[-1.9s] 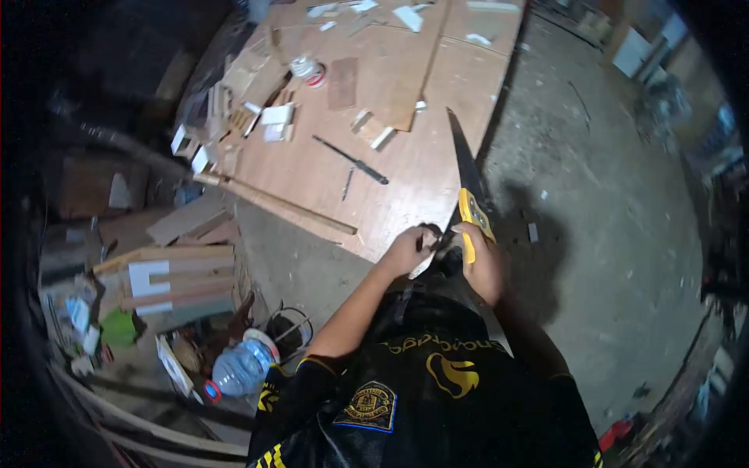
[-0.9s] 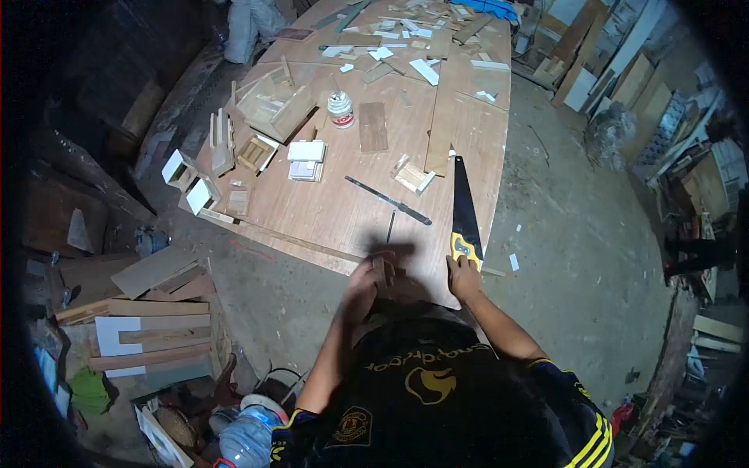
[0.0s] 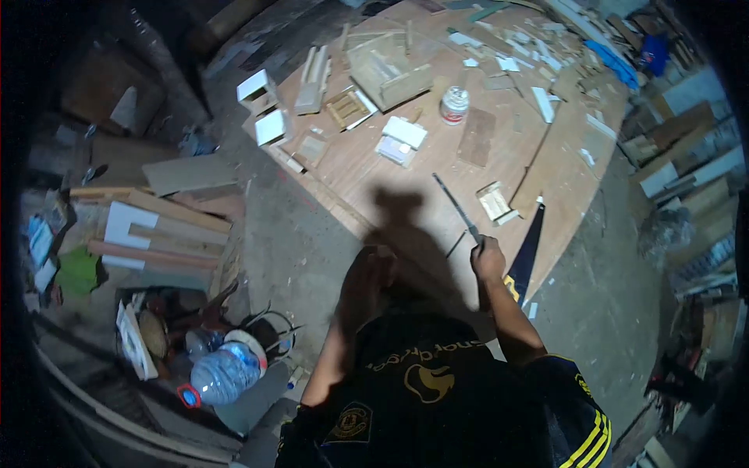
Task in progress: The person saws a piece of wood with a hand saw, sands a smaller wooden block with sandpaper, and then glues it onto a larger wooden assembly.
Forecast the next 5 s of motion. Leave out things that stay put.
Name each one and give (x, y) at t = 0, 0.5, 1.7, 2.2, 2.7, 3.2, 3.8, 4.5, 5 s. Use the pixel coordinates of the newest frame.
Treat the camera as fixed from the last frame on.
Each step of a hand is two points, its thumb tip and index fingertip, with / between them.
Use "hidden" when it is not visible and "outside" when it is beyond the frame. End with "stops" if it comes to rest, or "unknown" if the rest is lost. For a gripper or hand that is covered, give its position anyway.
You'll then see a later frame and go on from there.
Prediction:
long dark metal file: (459, 209) (427, 251) (319, 281) (311, 278) (329, 251) (351, 219) (332, 289) (329, 291) (363, 251)
small wooden block: (384, 270) (400, 258) (360, 289) (361, 289) (363, 297) (366, 300) (374, 317) (370, 317) (353, 312)
left hand: (376, 262)/(384, 259) (389, 260)/(413, 260) (347, 301)/(367, 295) (343, 298)/(368, 302) (340, 280)/(375, 300) (363, 308)/(373, 286) (387, 323)/(386, 294) (401, 311)/(378, 302) (380, 309)/(366, 312)
right hand: (481, 246)/(483, 236) (487, 276)/(477, 244) (439, 318)/(425, 294) (438, 307)/(431, 293) (436, 295)/(427, 277) (442, 311)/(425, 284) (445, 323)/(426, 307) (435, 323)/(418, 310) (451, 317)/(442, 295)

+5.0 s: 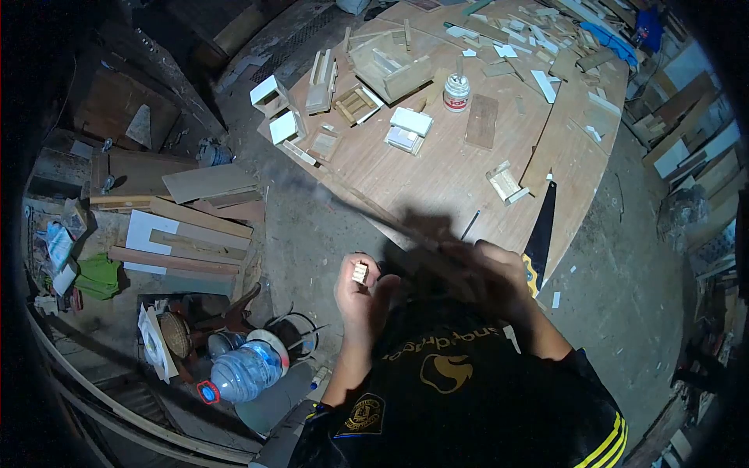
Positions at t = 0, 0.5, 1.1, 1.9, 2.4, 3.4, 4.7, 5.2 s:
long dark metal file: (369, 214) (332, 275) (435, 197) (447, 205) stops
small wooden block: (360, 274) (364, 283) (379, 255) (394, 239) (411, 238) (392, 241) (392, 259) (394, 267)
reddish sandpaper with tan backing: (537, 178) (537, 178) (537, 178) (537, 178) (546, 166) (427, 229) (441, 252) (436, 280)
left hand: (387, 270)/(373, 273) (395, 278)/(382, 282) (381, 254)/(388, 261) (402, 238)/(403, 248) (418, 235)/(419, 244) (406, 256)/(398, 218) (413, 262)/(412, 229) (417, 292)/(425, 265)
right hand: (460, 276)/(447, 249) (444, 290)/(424, 276) (461, 225)/(458, 212) (549, 196)/(559, 188) (536, 178)/(554, 171) (469, 238)/(436, 238) (439, 292)/(447, 247) (436, 303)/(459, 262)

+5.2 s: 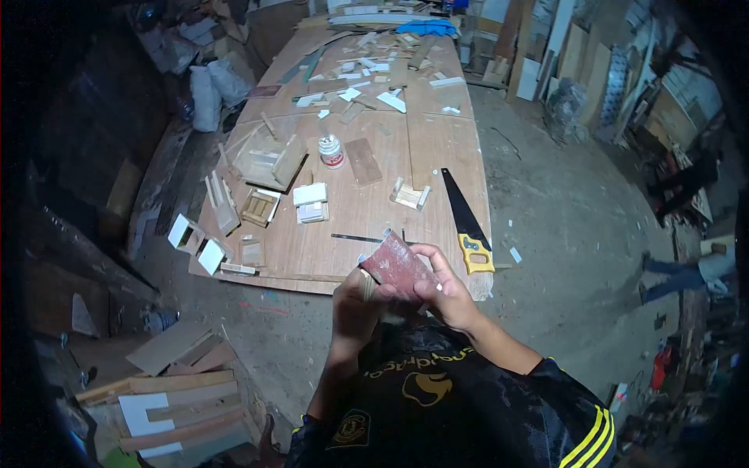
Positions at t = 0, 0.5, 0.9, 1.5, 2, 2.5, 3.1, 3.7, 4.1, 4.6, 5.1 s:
small wooden block: (366, 284) (360, 290) (346, 270) (402, 264) (400, 275) (375, 287) (386, 291) (404, 284) (396, 276) (409, 269) (391, 273)
reddish sandpaper with tan backing: (399, 267) (391, 286) (394, 291) (472, 278) (455, 292) (432, 307) (435, 324) (444, 316) (442, 309) (465, 287) (457, 303)
left hand: (394, 287)/(386, 270) (385, 292)/(379, 281) (369, 272)/(360, 265) (417, 269)/(420, 265) (424, 297)/(422, 270) (393, 308)/(400, 275) (402, 326)/(406, 296) (423, 314)/(422, 287) (415, 307)/(414, 278) (401, 269)/(413, 279) (410, 290)/(422, 287)
right hand: (412, 286)/(406, 251) (388, 319)/(393, 282) (385, 320)/(401, 287) (448, 307)/(481, 258) (433, 326)/(464, 261) (434, 329)/(430, 272) (448, 343)/(427, 292) (442, 333)/(442, 288) (428, 339)/(443, 278) (445, 309)/(471, 263) (438, 321)/(470, 279)

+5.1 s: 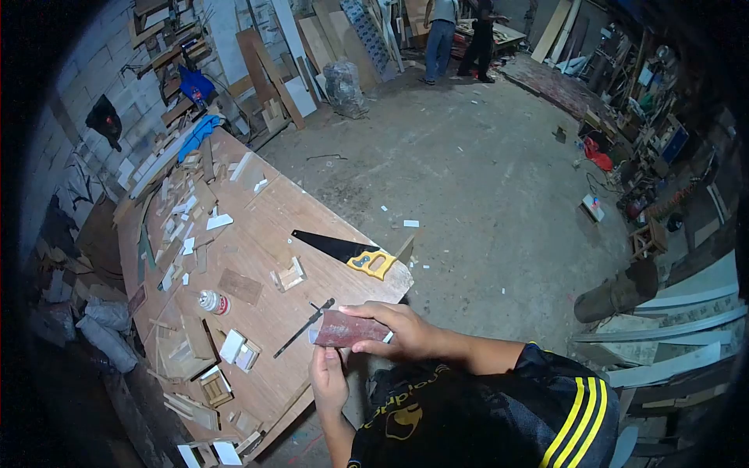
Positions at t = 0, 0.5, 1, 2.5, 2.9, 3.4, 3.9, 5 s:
small wooden block: (306, 352) (300, 365) (294, 378) hidden hidden (287, 389) (284, 380) (281, 376)
reddish sandpaper with tan backing: (351, 330) (327, 361) (280, 350) (267, 322) (270, 328) (262, 336) (257, 355) (258, 342)
left hand: (327, 349)/(338, 336) (313, 374)/(325, 362) (289, 386)/(304, 381) (283, 342)/(296, 343) (282, 355)/(288, 346) (280, 401)/(300, 388) (280, 390)/(294, 372) (284, 378)/(291, 371)
right hand: (359, 351)/(343, 306) (340, 372)/(316, 335) (300, 364)/(271, 337) (285, 328)/(250, 312) (288, 331)/(253, 320) (282, 336)/(245, 325) (281, 356)/(246, 348) (279, 347)/(248, 339)

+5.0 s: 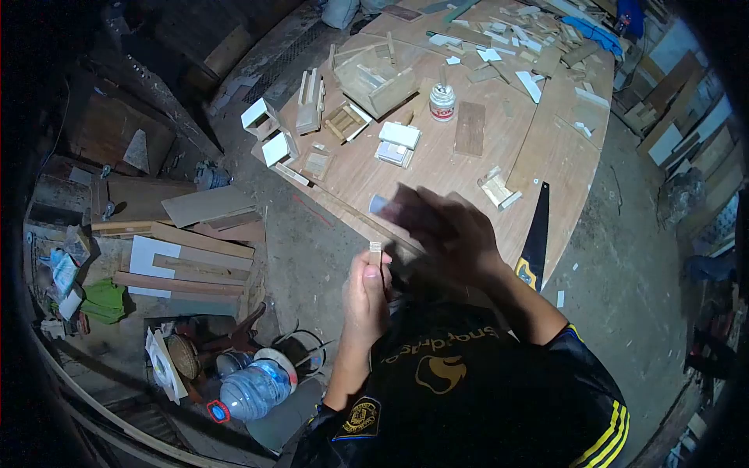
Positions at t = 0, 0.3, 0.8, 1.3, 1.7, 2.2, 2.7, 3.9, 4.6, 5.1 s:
small wooden block: (376, 253) (379, 263) (388, 268) (384, 272) (379, 272) hidden hidden hidden (349, 298) hidden
reddish sandpaper with tan backing: (414, 214) (416, 217) (398, 239) (392, 243) (376, 239) (349, 249) (351, 254) (363, 264) (355, 246) (344, 279)
left hand: (373, 265)/(386, 258) (384, 264)/(377, 252) (382, 267)/(391, 265) (376, 269)/(389, 267) (378, 274)/(386, 268) (354, 274)/(365, 263) (337, 267)/(354, 269) (357, 271)/(376, 271) (332, 292)/(354, 297) (332, 287)/(344, 274)
right hand: (415, 242)/(415, 203) (413, 250)/(420, 194) (408, 269)/(404, 211) (407, 272)/(398, 215) (394, 261)/(378, 210) (372, 273)/(355, 219) (378, 264)/(357, 233) (391, 263)/(375, 235) (374, 285)/(353, 239) (366, 299)/(345, 258)

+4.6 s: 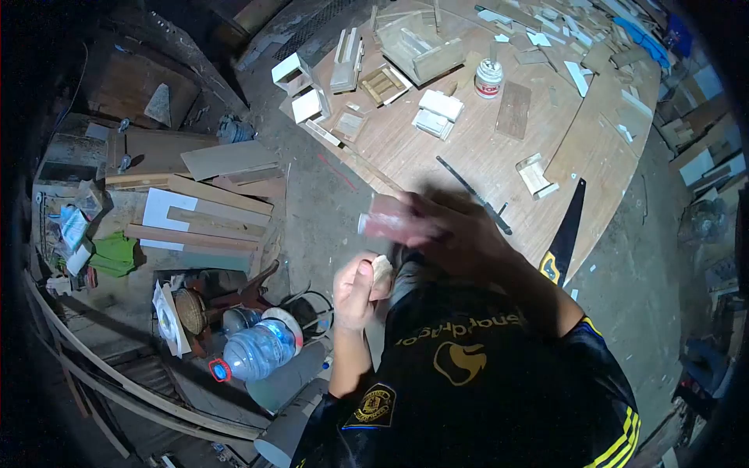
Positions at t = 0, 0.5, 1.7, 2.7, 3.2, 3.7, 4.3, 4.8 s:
small wooden block: (380, 275) hidden (384, 253) (405, 263) (388, 263) (389, 265) (397, 260) (390, 246)
reddish sandpaper with tan backing: (400, 221) (382, 256) (414, 217) (403, 222) (414, 198) (403, 235) (430, 202) (424, 219)
left hand: (363, 267)/(385, 274) (361, 260)/(376, 247) (373, 257)/(384, 249) (400, 262)/(405, 250) (379, 271)/(386, 258) (387, 263)/(391, 254) (379, 260)/(385, 250) (375, 253)/(407, 240)
right hand: (414, 267)/(401, 214) (401, 280)/(386, 234) (423, 249)/(423, 183) (425, 254)/(410, 193) (424, 235)/(418, 174) (420, 256)/(403, 201) (437, 237)/(446, 172) (435, 250)/(445, 188)

